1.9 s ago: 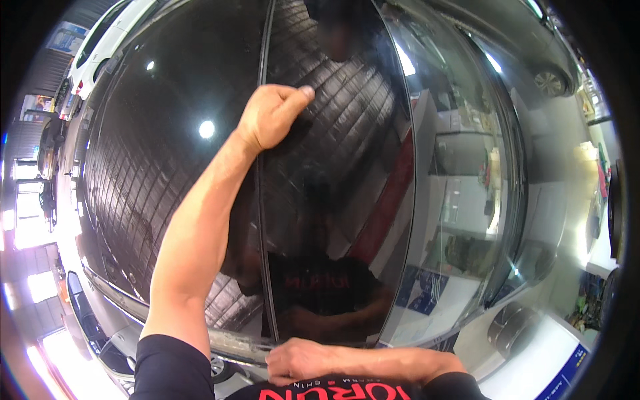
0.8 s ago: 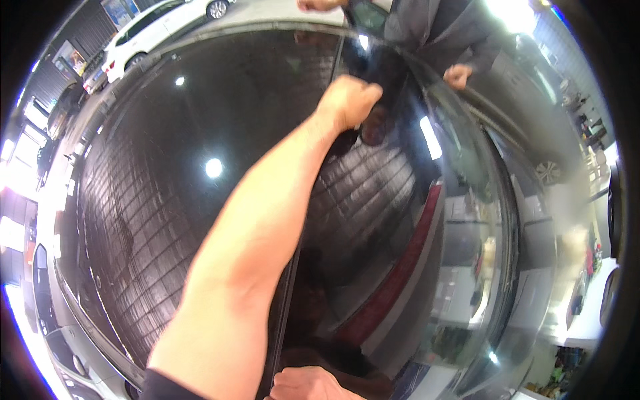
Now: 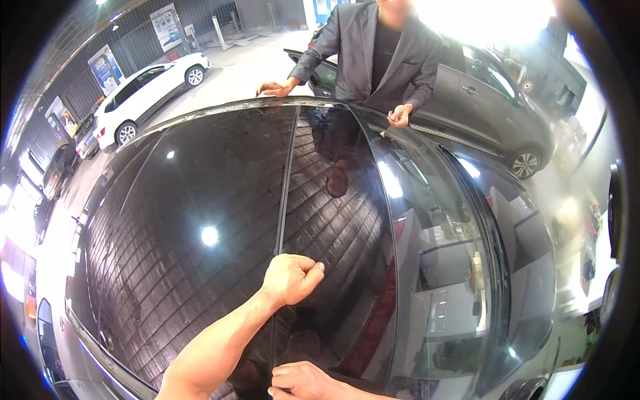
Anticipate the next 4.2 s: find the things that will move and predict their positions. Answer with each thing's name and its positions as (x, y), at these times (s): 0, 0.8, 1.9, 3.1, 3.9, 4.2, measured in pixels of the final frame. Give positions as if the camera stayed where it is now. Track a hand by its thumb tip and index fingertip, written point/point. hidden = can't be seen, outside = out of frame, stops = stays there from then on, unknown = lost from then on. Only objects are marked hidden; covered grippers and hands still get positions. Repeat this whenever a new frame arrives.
left hand: (323, 266)/(308, 277) (321, 303)/(306, 310) (319, 370)/(301, 379) (322, 395)/outside outside outside
right hand: (272, 392)/(290, 392) outside outside (276, 319)/(286, 328) outside outside

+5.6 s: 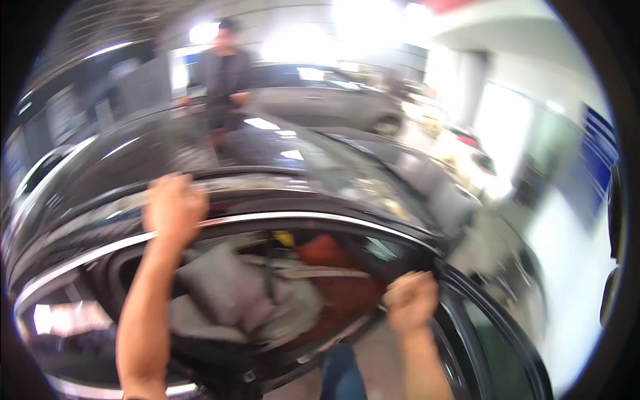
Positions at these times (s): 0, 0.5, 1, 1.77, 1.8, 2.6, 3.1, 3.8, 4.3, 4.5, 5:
right hand: (408, 281)/(397, 298) outside outside unknown

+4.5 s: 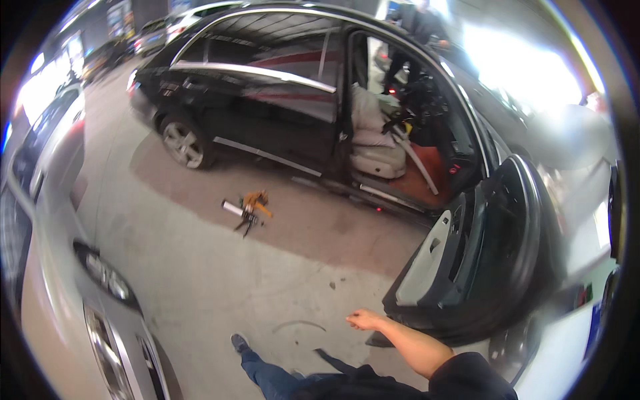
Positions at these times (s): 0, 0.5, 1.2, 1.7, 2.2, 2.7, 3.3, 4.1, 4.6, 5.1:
long black trim strip: hidden (395, 101) (404, 110) (407, 98) (414, 117) (443, 71) (452, 33) (456, 47) (455, 47) (450, 45)
long black trim strip: hidden (400, 100) (406, 110) (415, 95) (432, 127) (481, 116) (501, 71) (517, 95) stops
left hand: outside (206, 239)/(203, 238) (267, 209)/(261, 215) (354, 145)/(351, 149) (399, 164)/(402, 180) (443, 104)/(439, 115) (457, 28)/(459, 34) (454, 29)/(454, 36) (459, 39)/(460, 46) (459, 41)/(460, 46)
right hand: (345, 321)/(348, 323) (366, 211)/(365, 218) (385, 130)/(390, 136) (393, 144)/(399, 150) (366, 205)/(374, 209) (400, 213)/(418, 216) (477, 120)/(482, 125) (494, 143)/(494, 140) (512, 140)/(508, 142) (518, 123)/(517, 127)

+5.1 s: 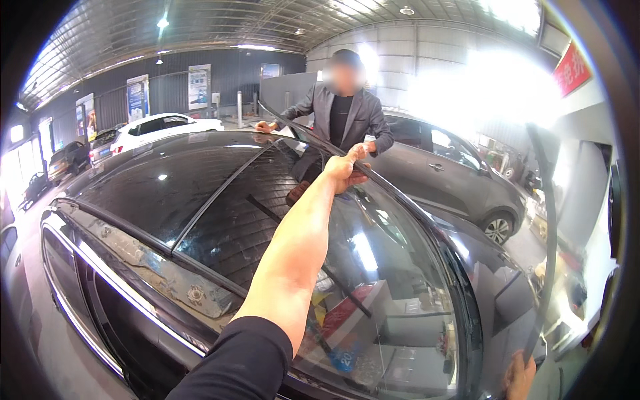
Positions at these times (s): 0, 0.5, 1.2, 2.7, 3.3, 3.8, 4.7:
long black trim strip: (348, 160) (358, 167) (352, 181) (499, 251) (499, 251) (499, 251) hidden
long black trim strip: (548, 280) (480, 276) (461, 314) (438, 391) outside outside outside
left hand: (358, 146)/(365, 160) (363, 150)/(366, 161) (354, 161)/(359, 172) (361, 363)/(395, 343) (369, 395)/(375, 375) (356, 389)/(368, 373) outside/(379, 384)
right hand: (519, 354)/(513, 361) (491, 382)/(494, 383) (494, 393)/(495, 390) (433, 394)/(442, 381) outside/(427, 399) (482, 390)/(477, 394) (463, 395)/(458, 388)

